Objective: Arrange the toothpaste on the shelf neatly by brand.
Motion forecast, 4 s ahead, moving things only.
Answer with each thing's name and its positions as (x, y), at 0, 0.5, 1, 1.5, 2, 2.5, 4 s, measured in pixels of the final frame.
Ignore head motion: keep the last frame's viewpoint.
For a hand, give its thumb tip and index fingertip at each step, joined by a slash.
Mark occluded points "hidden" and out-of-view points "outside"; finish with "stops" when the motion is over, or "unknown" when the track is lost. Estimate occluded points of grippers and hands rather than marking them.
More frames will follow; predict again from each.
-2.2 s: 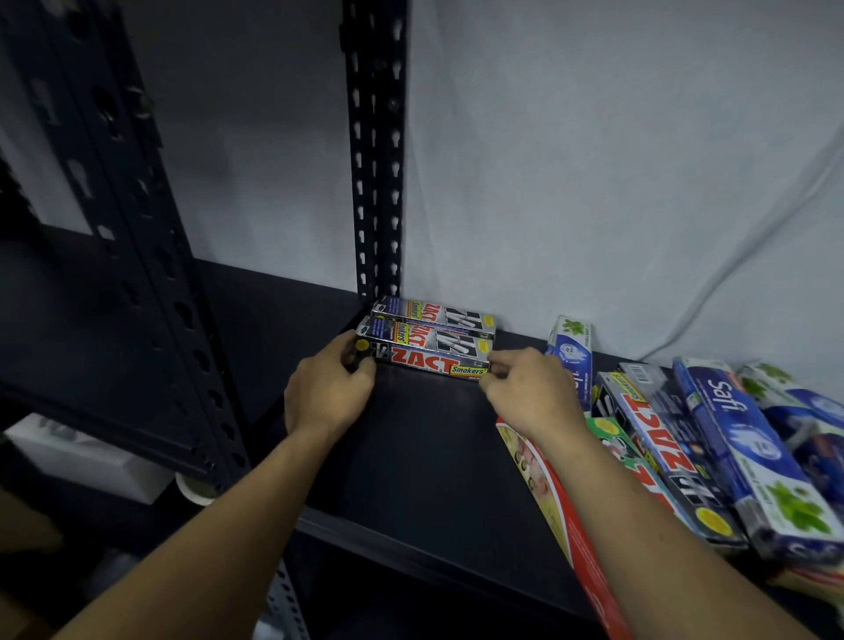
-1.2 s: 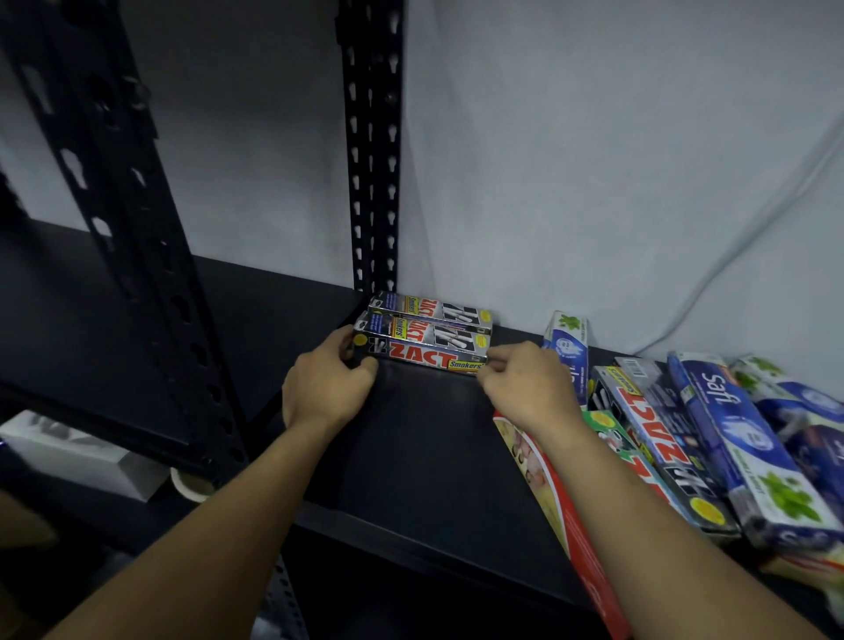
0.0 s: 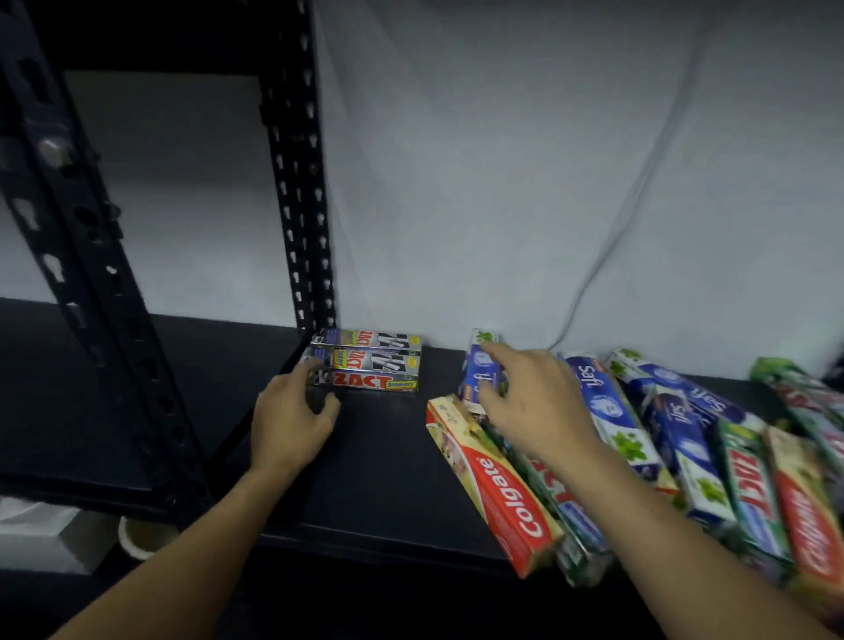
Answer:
black Zact Smokers toothpaste box: (551, 421) (551, 421) (551, 421) (551, 421) (553, 417) (551, 418) (374, 463)
blue Safi toothpaste box: (611, 416) (601, 412) (616, 397) (697, 427) (680, 422) (676, 422) (698, 423)
green Zact Whitening toothpaste box: (559, 501) (559, 501) (559, 501) (559, 501) (559, 501) (559, 501) (547, 477)
left hand: (333, 397)/(317, 363) (649, 502)/(619, 443) (641, 523)/(600, 466) (623, 519)/(591, 468) (633, 469)/(549, 409) (618, 469)/(552, 443) (365, 543)/(367, 481)
right hand: (487, 380)/(482, 346) (614, 469)/(639, 426) (671, 435)/(673, 411) (784, 503)/(796, 469) (754, 503)/(777, 470) (757, 505)/(780, 471) (497, 531)/(471, 467)

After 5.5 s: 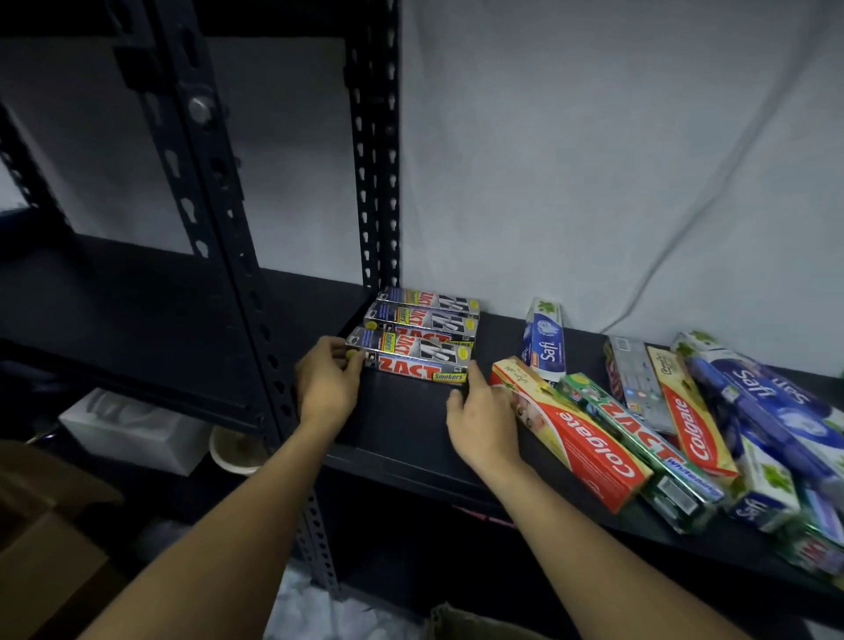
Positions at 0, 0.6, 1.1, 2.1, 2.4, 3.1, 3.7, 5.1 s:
green Zact Whitening toothpaste box: (638, 447) (638, 447) (638, 447) (638, 447) (638, 447) (638, 447) (638, 447) (622, 412)
left hand: (355, 354)/(346, 348) (352, 355)/(355, 337) (350, 355)/(353, 334) (353, 354)/(353, 334) (352, 353)/(352, 333) (355, 354)/(354, 334) (368, 363)/(352, 344) (630, 497)/(545, 384)
right hand: (458, 388)/(468, 357) (459, 389)/(469, 367) (460, 390)/(470, 354) (458, 388)/(469, 354) (455, 389)/(469, 353) (456, 390)/(469, 354) (464, 406)/(484, 365) (622, 473)/(633, 417)

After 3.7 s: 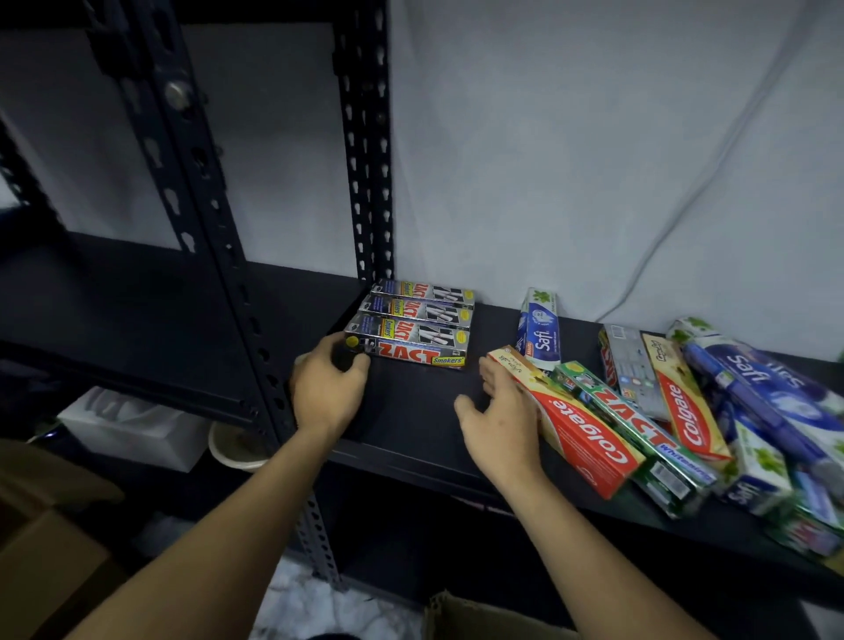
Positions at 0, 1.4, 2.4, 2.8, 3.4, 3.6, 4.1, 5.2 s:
black Zact Smokers toothpaste box: (632, 372) (632, 372) (647, 433) (658, 435) (693, 396) (622, 413) (512, 421) (469, 429)
red and gold Colgate toothpaste box: (564, 420) (560, 423) (528, 386) (531, 385) (572, 397) stops
green Zact Whitening toothpaste box: (634, 435) (606, 396) (633, 380) stops
left hand: (362, 354)/(347, 335) (626, 485)/(540, 373) (562, 424)/(523, 364) (573, 431)/(525, 372) (615, 443)/(587, 396) (600, 425)/(568, 365) (471, 415)/(451, 394) (489, 503)/(461, 435)
right hand: (460, 396)/(479, 355) (618, 461)/(630, 405) (656, 497)/(675, 466) (678, 491)/(720, 459) (819, 490)/outside (775, 500)/(780, 466) (616, 450)/(619, 429) (490, 479)/(483, 454)

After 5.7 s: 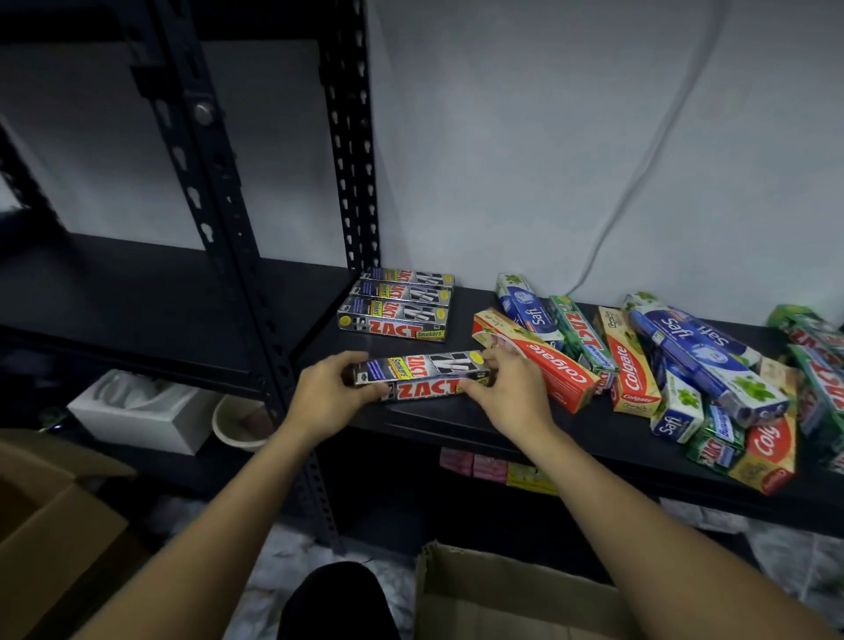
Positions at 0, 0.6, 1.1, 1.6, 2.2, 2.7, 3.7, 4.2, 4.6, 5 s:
black Zact Smokers toothpaste box: (421, 375) (398, 342) (392, 340) stops
left hand: (387, 387)/(366, 354) (340, 328)/(334, 328) (340, 330)/(335, 331) (338, 332)/(331, 330) (339, 332)/(331, 329) (338, 332)/(330, 328) (337, 333)/(328, 328) (338, 332)/(328, 327) (339, 331)/(328, 326) (345, 328)/(325, 318)
right hand: (458, 379)/(482, 355) (438, 359)/(451, 347) (442, 353)/(442, 341) (442, 350)/(442, 336) (444, 351)/(444, 334) (441, 348)/(442, 330) (450, 351)/(442, 335) (448, 351)/(444, 335) (450, 351)/(444, 335) (471, 364)/(470, 342)

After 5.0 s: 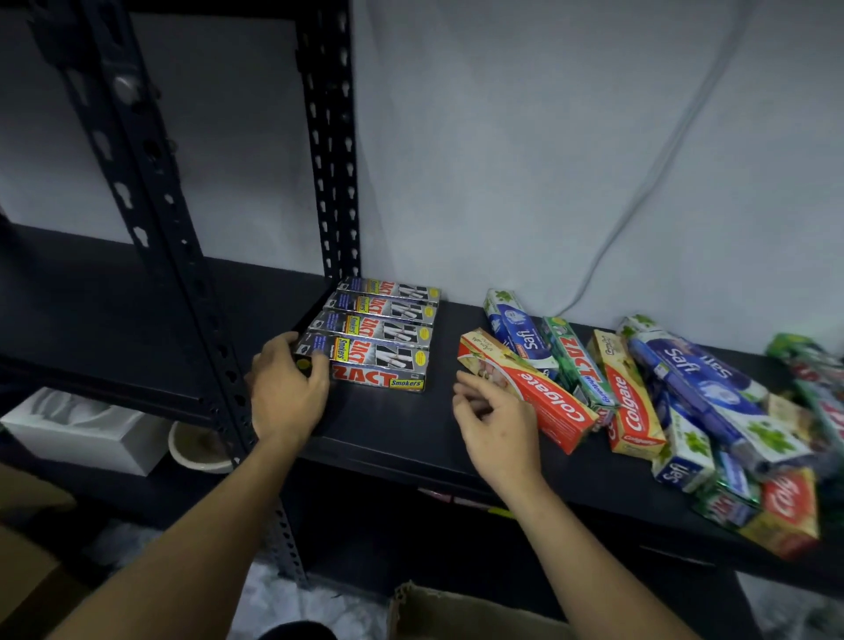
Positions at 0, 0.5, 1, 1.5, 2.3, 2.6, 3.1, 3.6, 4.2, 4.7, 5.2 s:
red and gold Colgate toothpaste box: (527, 388) (527, 388) (530, 385) (532, 386) (491, 377) stops
blue Safi toothpaste box: (521, 333) (521, 333) (521, 333) (521, 333) (521, 333) (521, 333) (523, 330) (536, 336) (565, 407) (571, 405) (746, 386)
blue Safi toothpaste box: (716, 399) (716, 399) (694, 392) (692, 390) (696, 387) (706, 393) (702, 398) (704, 399) (713, 404) (770, 427) outside
left hand: (315, 349)/(293, 337) (503, 379)/(479, 336) (590, 411)/(540, 362) (582, 413)/(566, 377) (523, 431)/(516, 377) (537, 423)/(526, 369) (564, 351)/(521, 347) (570, 371)/(541, 375) (608, 462)/(550, 423) (584, 428)/(550, 395) (735, 419)/(711, 369)
right hand: (458, 397)/(457, 372) (646, 426)/(641, 401) (707, 454)/(747, 418) (693, 452)/(740, 412) (726, 441)/(755, 406) (748, 439)/(780, 404) (738, 449)/(771, 410) (738, 447)/(769, 412) (744, 454)/(774, 417) (814, 466)/(838, 436) outside

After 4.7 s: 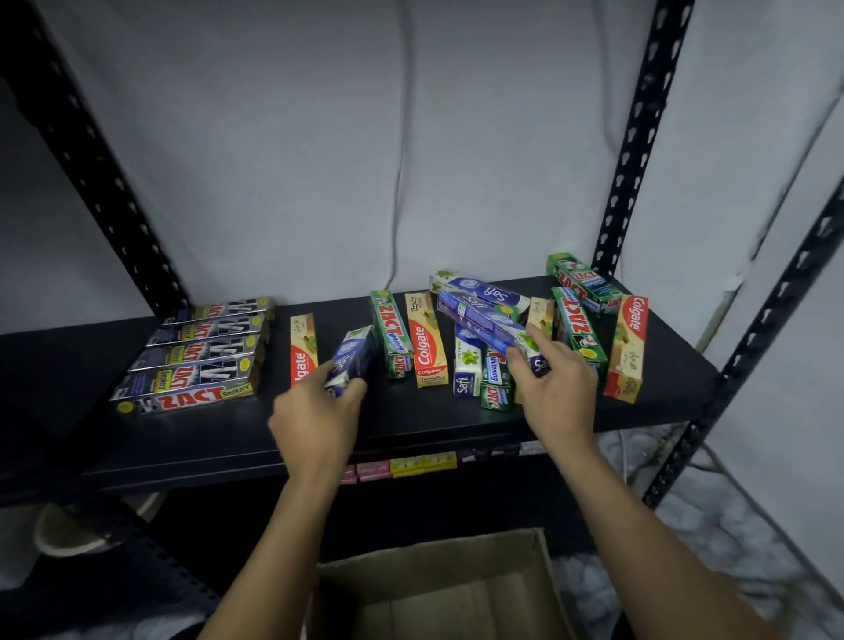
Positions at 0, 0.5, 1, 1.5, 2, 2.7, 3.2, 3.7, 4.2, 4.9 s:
blue Safi toothpaste box: (350, 362) (433, 307) (576, 310) (571, 315) (561, 321) (637, 348) (616, 377) stops
blue Safi toothpaste box: (492, 330) (587, 314) (670, 349) stops
red and gold Colgate toothpaste box: (628, 347) (628, 347) (628, 347) (632, 335) (617, 340) (732, 308) (662, 331) (617, 325) (491, 317) (464, 311)
red and gold Colgate toothpaste box: (539, 321) (539, 321) (539, 321) (539, 321) (539, 321) (539, 321) (550, 332) (535, 327) (367, 335) (351, 373)
left hand: (353, 376)/(331, 360) (425, 334)/(410, 303) (576, 338)/(558, 324) (571, 354)/(550, 328) (561, 359)/(543, 331) (648, 379)/(612, 353) (561, 366)/(534, 350) (541, 340)/(518, 319) (375, 359)/(350, 336) (336, 370)/(313, 366)
right hand: (512, 348)/(529, 322) (616, 327)/(629, 312) (648, 374)/(662, 370) (589, 377)/(611, 343) (591, 381)/(607, 362) (751, 325)/(767, 316) (677, 352)/(692, 335) (634, 347)/(649, 329) (495, 347)/(510, 323) (441, 348)/(461, 314)

